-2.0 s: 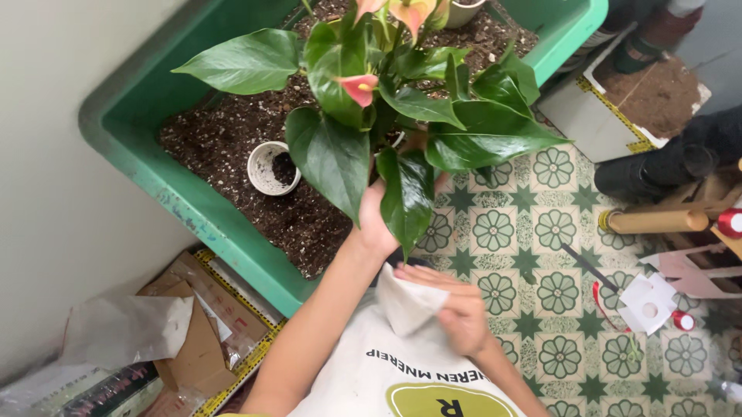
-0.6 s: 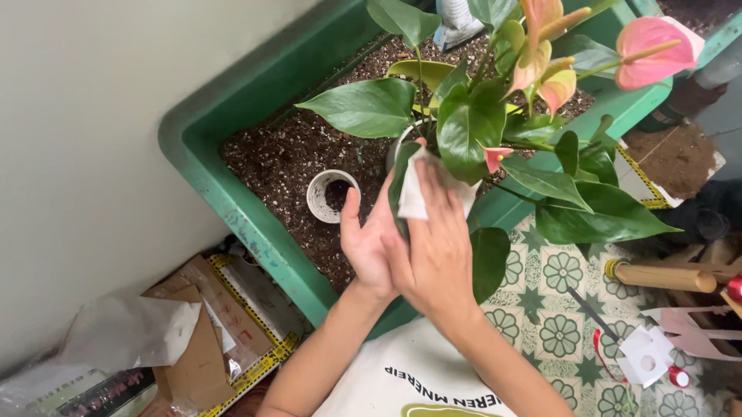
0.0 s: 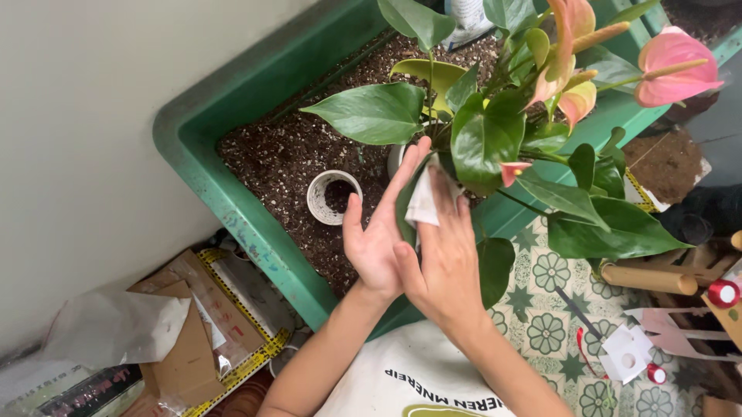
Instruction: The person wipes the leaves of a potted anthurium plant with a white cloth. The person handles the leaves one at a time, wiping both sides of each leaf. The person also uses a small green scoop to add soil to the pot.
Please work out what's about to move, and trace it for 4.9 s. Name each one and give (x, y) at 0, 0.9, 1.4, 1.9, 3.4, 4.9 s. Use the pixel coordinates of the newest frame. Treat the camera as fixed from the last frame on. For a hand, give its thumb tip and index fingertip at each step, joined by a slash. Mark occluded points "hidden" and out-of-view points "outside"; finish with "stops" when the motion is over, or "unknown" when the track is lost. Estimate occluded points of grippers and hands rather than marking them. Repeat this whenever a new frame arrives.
potted anthurium plant: (481, 125) (498, 125) (500, 129) (491, 134) (497, 141) (441, 132)
white cloth: (429, 195) (432, 191) (422, 182) (423, 225) (443, 234) (607, 372)
left hand: (353, 193)/(420, 147) (370, 185)/(418, 148) (368, 191)/(426, 156) (348, 181)/(425, 145) (353, 184)/(439, 153) (407, 155)/(412, 151)
right hand: (399, 236)/(426, 176) (400, 240)/(418, 182) (400, 228)/(410, 178) (400, 272)/(406, 212) (423, 273)/(439, 220) (695, 388)/(628, 345)

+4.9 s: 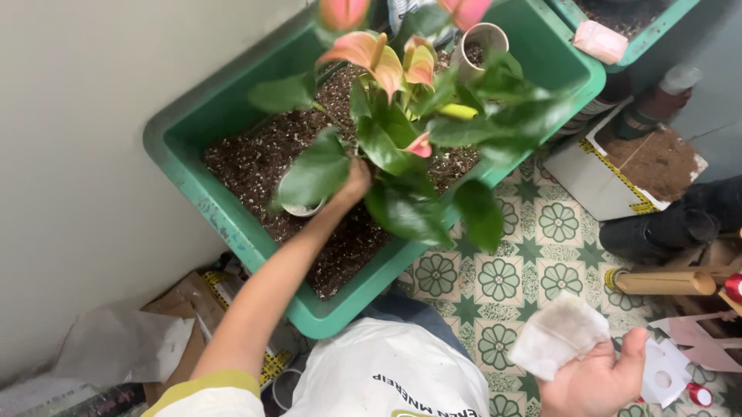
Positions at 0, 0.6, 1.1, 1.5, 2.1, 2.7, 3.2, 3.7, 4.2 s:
potted anthurium plant: (394, 133) (398, 122) stops
white cloth: (559, 336) (523, 283) (416, 225) (365, 198) (371, 186) (356, 209) (345, 177) (339, 206) (357, 255)
left hand: (364, 155)/(372, 154) (358, 187)/(373, 187) (341, 212)/(358, 181) (331, 186)/(369, 158) (311, 183)/(366, 151) (315, 168)/(365, 139) (335, 176)/(363, 147) (287, 165)/(369, 143) (291, 160)/(375, 138)
right hand: (642, 340)/(576, 306) (569, 298)/(548, 266) (424, 246)/(415, 225) (360, 225)/(361, 197) (360, 225)/(372, 180) (349, 244)/(351, 219) (335, 217)/(344, 172) (325, 252)/(335, 208) (378, 263)/(354, 255)

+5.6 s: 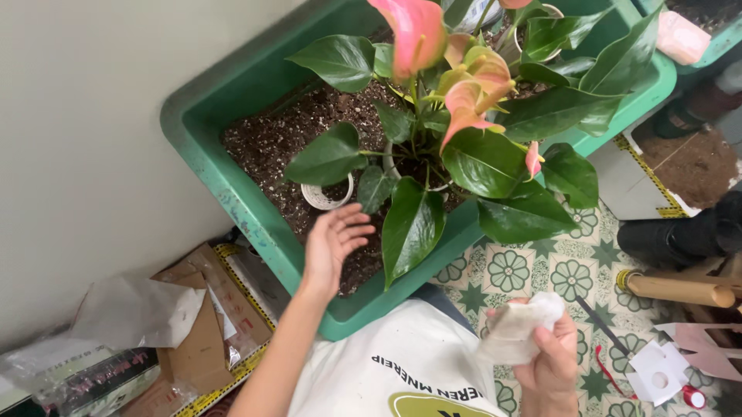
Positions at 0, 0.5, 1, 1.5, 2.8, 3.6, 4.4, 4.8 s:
potted anthurium plant: (435, 122) (427, 124) (423, 113) (423, 115) (445, 142) (448, 136) (449, 132) (446, 130)
white cloth: (519, 330) (542, 341) (544, 357) (541, 351) (444, 261) (455, 228) (471, 219) (471, 218)
left hand: (332, 211)/(361, 205) (373, 156)/(374, 150) (377, 136)/(379, 136) (389, 143)/(395, 132) (405, 214)/(436, 208) (412, 210)/(455, 198) (410, 210)/(450, 193) (412, 208)/(453, 187)
right hand: (543, 331)/(524, 302) (563, 320)/(542, 309) (593, 334)/(554, 322) (582, 328)/(550, 317) (455, 273)/(453, 257) (449, 233)/(453, 227) (462, 224)/(467, 217) (462, 221)/(468, 218)

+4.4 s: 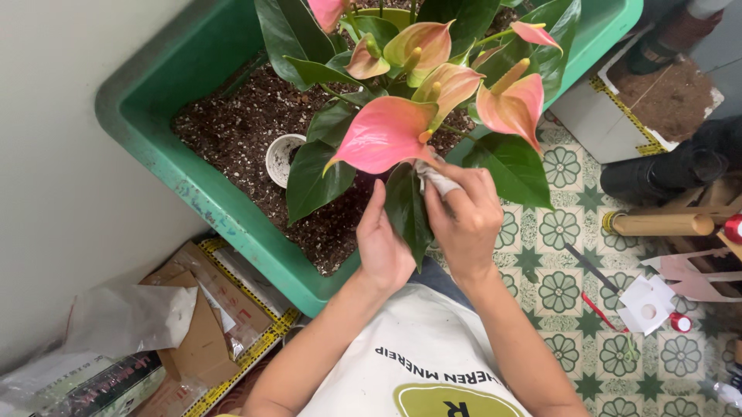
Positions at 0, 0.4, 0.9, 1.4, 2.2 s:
white cloth: (436, 180) (436, 179) (410, 185) (384, 186) (395, 176)
left hand: (375, 179)/(415, 157) (374, 176)/(416, 149) (379, 170)/(412, 150) (372, 167)/(409, 146) (370, 162)/(410, 136)
right hand: (428, 186)/(431, 178) (428, 184)/(433, 179) (400, 188)/(406, 181) (381, 195)/(383, 184) (401, 181)/(399, 165)

